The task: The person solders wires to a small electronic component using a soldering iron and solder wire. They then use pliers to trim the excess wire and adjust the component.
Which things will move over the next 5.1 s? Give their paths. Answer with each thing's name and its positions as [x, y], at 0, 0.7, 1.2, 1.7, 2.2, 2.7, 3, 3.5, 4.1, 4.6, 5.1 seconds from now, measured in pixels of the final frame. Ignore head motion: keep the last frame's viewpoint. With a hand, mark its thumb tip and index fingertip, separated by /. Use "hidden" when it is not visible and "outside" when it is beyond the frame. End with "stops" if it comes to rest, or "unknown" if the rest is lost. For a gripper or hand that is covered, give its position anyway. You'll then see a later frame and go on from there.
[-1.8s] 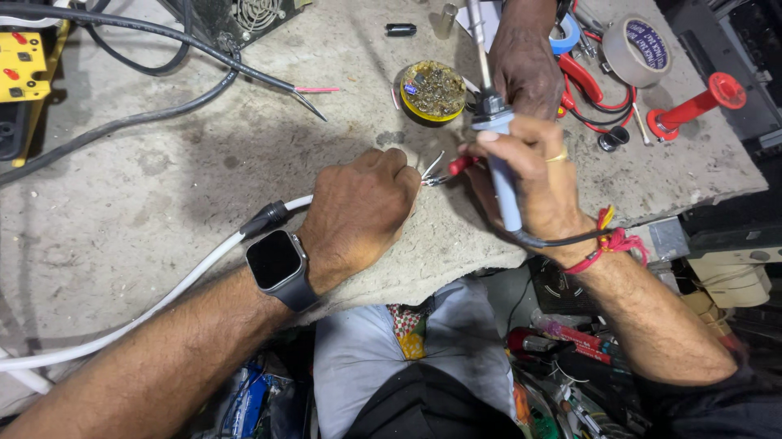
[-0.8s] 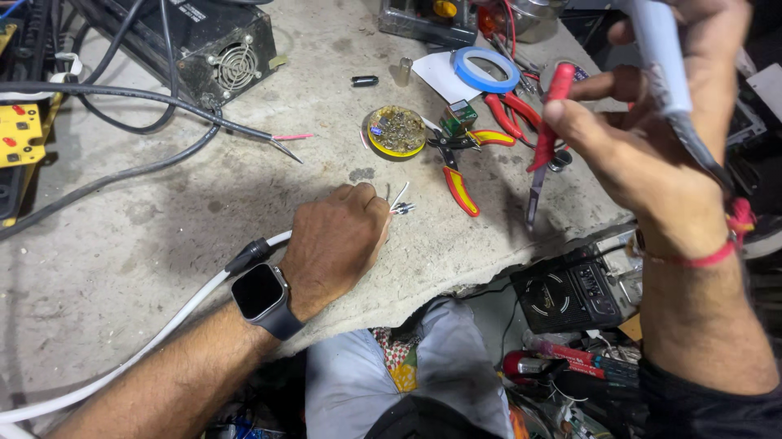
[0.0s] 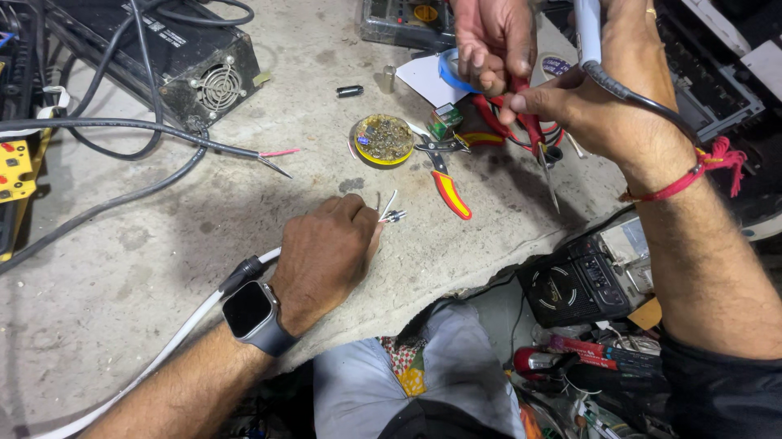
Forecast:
grey soldering iron: [588, 24] [637, 229] [620, 243] [624, 243] [619, 244] [612, 245] [619, 235] [553, 223] [510, 205] [456, 148] [504, 116]
red-handled tweezers: [535, 134] [359, 173] stops
left hand: [382, 232]/[365, 231] [371, 238]/[365, 233] stops
right hand: [520, 101]/outside [624, 255]/[626, 225] [632, 280]/[631, 250] [630, 278]/[605, 261] [630, 276]/[631, 252] [623, 282]/[639, 252] [637, 285]/[646, 242] [511, 258]/[554, 243] [434, 247]/[494, 223] [410, 211]/[441, 167] [448, 167]/[497, 139]

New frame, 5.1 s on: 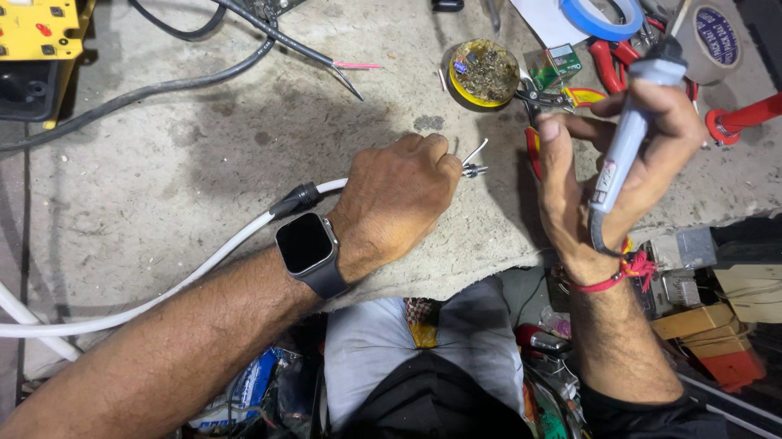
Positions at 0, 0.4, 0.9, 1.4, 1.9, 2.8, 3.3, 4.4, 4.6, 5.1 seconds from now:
grey soldering iron: [657, 71] [724, 195] [710, 189] [708, 189] [676, 195] [685, 200] [673, 184] [677, 198] [700, 244] [668, 302]
left hand: [434, 189]/[435, 176] [431, 192]/[434, 177] [439, 187]/[430, 180] [437, 188]/[433, 181] [436, 188]/[440, 176] [428, 189]/[432, 179] [431, 187]/[432, 177] [439, 178]/[443, 165] [443, 176]/[436, 170] [445, 184]/[445, 173]
right hand: [552, 123]/[639, 100] [620, 206]/[699, 215] [611, 199]/[683, 205] [614, 206]/[681, 209] [594, 210]/[659, 214] [567, 209]/[663, 215] [552, 202]/[652, 203] [585, 214]/[664, 222] [649, 279]/[713, 269] [692, 335]/[704, 319]

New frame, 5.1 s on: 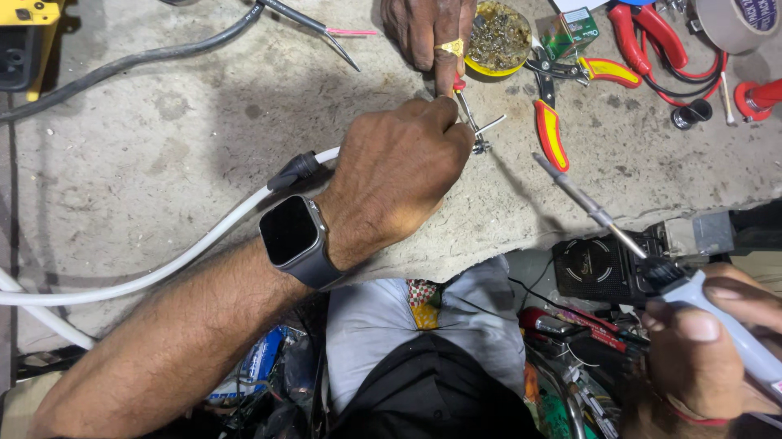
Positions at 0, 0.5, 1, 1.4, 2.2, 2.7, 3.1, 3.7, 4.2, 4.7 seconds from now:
grey soldering iron: [678, 285] [628, 260] [631, 250] [608, 241] [599, 234] [596, 234] [587, 243] stops
right hand: [701, 320]/[716, 303] [644, 271]/[653, 262] [650, 263]/[650, 253] [627, 252]/[620, 261] [623, 241]/[615, 245] [615, 246]/[614, 243] [604, 257]/[628, 246] [606, 254]/[607, 250] [609, 255]/[608, 251] [609, 254]/[613, 246]

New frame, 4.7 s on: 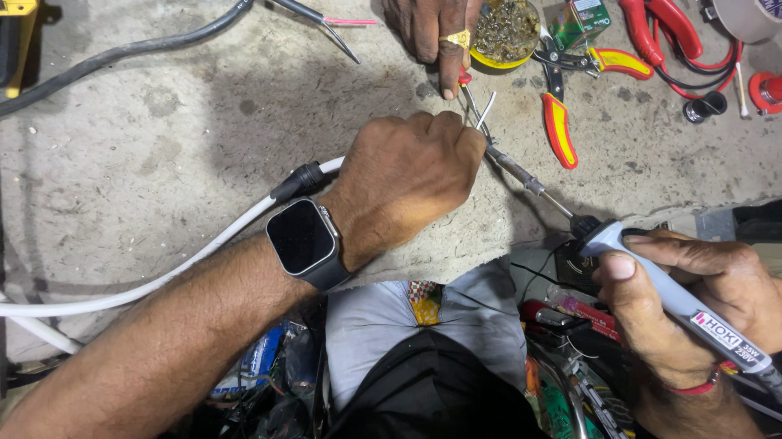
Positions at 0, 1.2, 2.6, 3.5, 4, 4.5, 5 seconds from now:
grey soldering iron: [599, 238] [696, 271] hidden [737, 231] [760, 240] stops
white cable with small connector: [297, 183] [293, 184] [243, 260] [294, 182] [290, 182] [292, 180] [292, 172]
left hand: [452, 165]/[449, 152] [449, 169]/[444, 154] [419, 160]/[430, 152] [443, 166]/[441, 153] [440, 164]/[439, 153] [448, 163]/[441, 155] [440, 148]/[443, 137]
right hand: [617, 253]/[620, 244] [719, 308]/[699, 290] unknown

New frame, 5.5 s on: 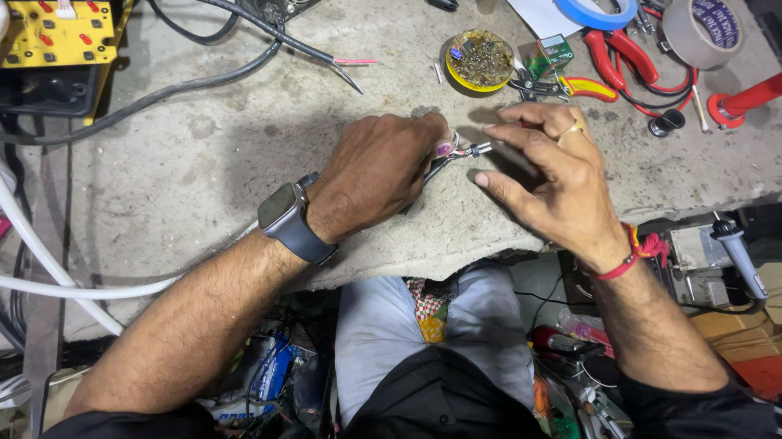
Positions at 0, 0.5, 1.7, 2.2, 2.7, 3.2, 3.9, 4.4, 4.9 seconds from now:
white cable with small connector: [305, 183] [443, 157] [304, 180] [300, 181] [299, 178] [301, 177] [308, 181] stops
left hand: [429, 150]/[427, 144] [435, 154]/[427, 155] [443, 156]/[429, 148] [434, 164]/[441, 108] [437, 151]/[442, 102] [437, 139]/[439, 122] [433, 148]/[441, 137] [435, 151]/[443, 139] [436, 155]/[441, 147]
right hand: [479, 181]/[495, 133] [473, 169]/[484, 148] [594, 120]/[598, 126] [566, 125]/[583, 116] [564, 130]/[578, 119] [557, 133]/[570, 132] [489, 158]/[507, 139] [551, 134]/[569, 132] [490, 153]/[508, 151]

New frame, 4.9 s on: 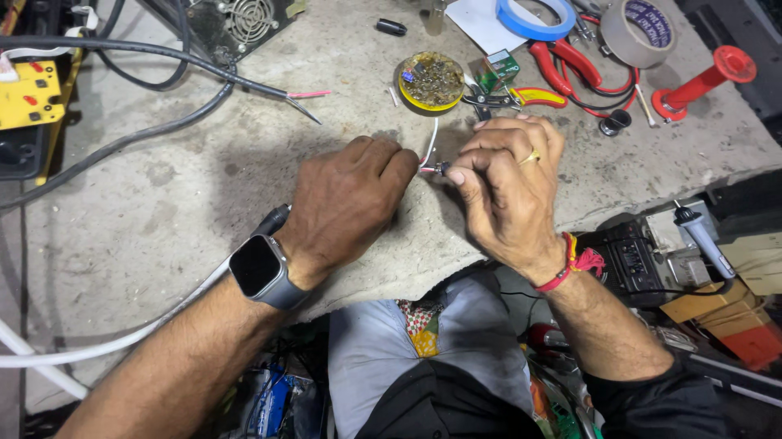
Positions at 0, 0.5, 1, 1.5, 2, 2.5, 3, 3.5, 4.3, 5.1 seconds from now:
grey soldering iron: [693, 224] [693, 224] [693, 224] [693, 224] [693, 224] [693, 224] [693, 224] [693, 224] [735, 246] [568, 217]
left hand: [396, 176]/[401, 168] [399, 177]/[402, 165] [413, 186]/[406, 160] [400, 196]/[397, 189] [399, 200]/[404, 191] [407, 192]/[401, 185] [413, 202]/[405, 189] [415, 203]/[406, 191] [414, 200]/[404, 188] [411, 203]/[401, 187]
right hand: [448, 170]/[465, 166] [474, 169]/[496, 152] [452, 185]/[455, 153] [452, 190]/[464, 136] [470, 180]/[487, 137] [448, 221]/[459, 213] [553, 184]/[551, 165] [724, 257]/[661, 245] outside [691, 252]/[670, 244]

